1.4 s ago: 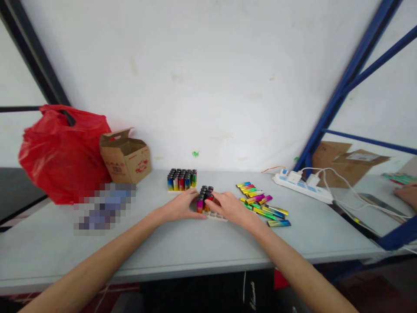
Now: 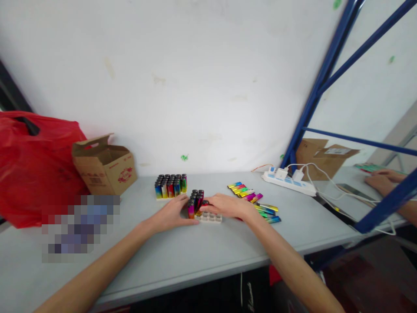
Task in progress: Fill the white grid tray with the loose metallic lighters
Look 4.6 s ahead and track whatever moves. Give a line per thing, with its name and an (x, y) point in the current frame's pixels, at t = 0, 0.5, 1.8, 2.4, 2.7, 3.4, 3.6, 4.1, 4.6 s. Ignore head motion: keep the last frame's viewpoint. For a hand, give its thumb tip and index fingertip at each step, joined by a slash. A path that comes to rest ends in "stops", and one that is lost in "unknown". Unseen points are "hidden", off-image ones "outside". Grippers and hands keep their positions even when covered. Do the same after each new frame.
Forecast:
white grid tray: (207, 216) (207, 212) (210, 206) (210, 207) (209, 211) (209, 213) (206, 214) (209, 209) (207, 211)
blue and gold lighter: hidden (226, 182) (231, 178) (224, 186) (210, 203) (209, 206) (202, 206) (199, 210) (199, 210)
right hand: (200, 211)/(205, 211) (220, 183)/(221, 189) (224, 174)/(228, 183) (216, 184)/(220, 194) (207, 201)/(214, 206) (205, 210)/(207, 206) (202, 211)/(207, 206) (241, 193)/(239, 191) (249, 196)/(248, 194)

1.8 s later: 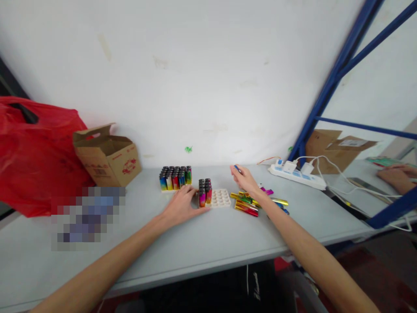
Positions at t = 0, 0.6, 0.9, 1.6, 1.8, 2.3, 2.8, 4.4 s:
white grid tray: (216, 198) (216, 199) (215, 203) (214, 205) (212, 206) (214, 201) (213, 203) (213, 205)
blue and gold lighter: (238, 170) (231, 178) (216, 195) (215, 198) (208, 198) (204, 202) stops
rose and gold lighter: hidden hidden hidden hidden hidden (251, 185) (253, 187) (222, 183)
right hand: (230, 166)/(234, 176) (222, 176)/(226, 186) (213, 193)/(220, 199) (211, 202)/(212, 198) (207, 203)/(212, 198) (247, 186)/(244, 184) (256, 188)/(254, 186) (221, 175)/(215, 186)

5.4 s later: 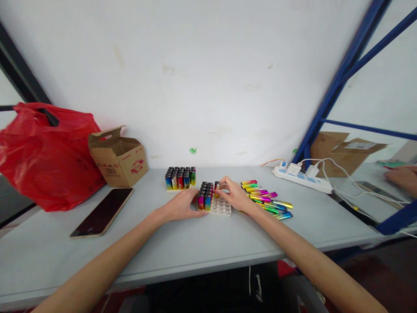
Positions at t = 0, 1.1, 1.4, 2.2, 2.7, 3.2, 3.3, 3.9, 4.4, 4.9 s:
magenta and gold lighter: (261, 194) (262, 195) (257, 179) (233, 181) (226, 184) (218, 192) stops
red and gold lighter: (250, 183) (250, 183) (250, 183) (250, 183) (250, 183) (250, 183) (250, 183) (249, 182) (244, 172) (239, 169)
right hand: (215, 191)/(220, 188) (262, 198)/(261, 198) (259, 185)/(259, 182) (223, 176)/(232, 188) (222, 183)/(226, 191) (216, 195)/(219, 194) (215, 195)/(219, 195) (251, 185)/(248, 184) (245, 175)/(246, 177) (239, 170)/(238, 172)

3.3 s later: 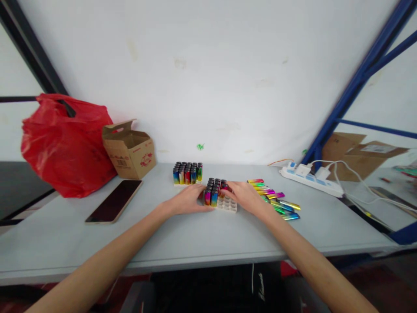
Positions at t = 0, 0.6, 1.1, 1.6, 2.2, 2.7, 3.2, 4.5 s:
red and gold lighter: (256, 181) (255, 180) (251, 170) (246, 167) (245, 170) (242, 181) (233, 181) (222, 192)
right hand: (221, 192)/(225, 191) (257, 184)/(253, 183) (252, 173)/(253, 176) (246, 169)/(244, 170) (243, 168)/(239, 169) (238, 174)/(243, 188) (233, 177)/(231, 184) (250, 185)/(248, 185)

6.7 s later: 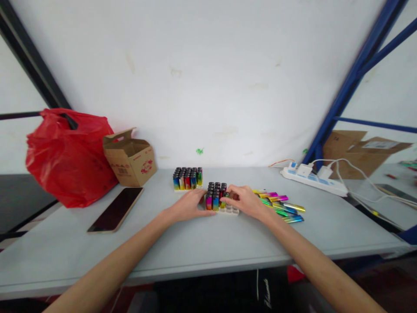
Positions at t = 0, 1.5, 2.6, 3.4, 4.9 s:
silver and gold lighter: hidden (250, 176) (242, 186) (226, 203) (223, 204)
right hand: (220, 200)/(227, 200) (247, 176)/(244, 176) (234, 185)/(241, 193) (225, 200)/(233, 205) (251, 175)/(250, 172)

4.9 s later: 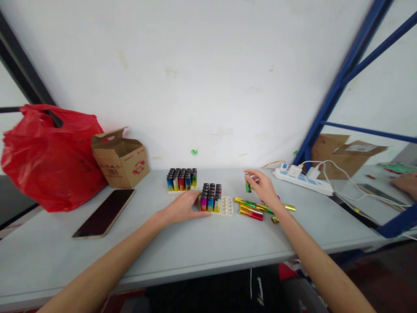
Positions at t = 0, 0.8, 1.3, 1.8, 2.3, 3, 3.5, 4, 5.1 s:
green and gold lighter: (248, 183) (232, 177) (235, 181) (235, 181) (231, 184) (226, 190) stops
magenta and gold lighter: hidden (261, 190) (261, 190) (261, 190) (261, 190) (261, 190) (261, 190) hidden (239, 173)
right hand: (245, 177)/(244, 174) (238, 180)/(234, 176) (232, 181)/(231, 177) (227, 178)/(235, 189) (226, 182)/(226, 190) (225, 191)/(228, 194) (225, 195)/(228, 198) unknown

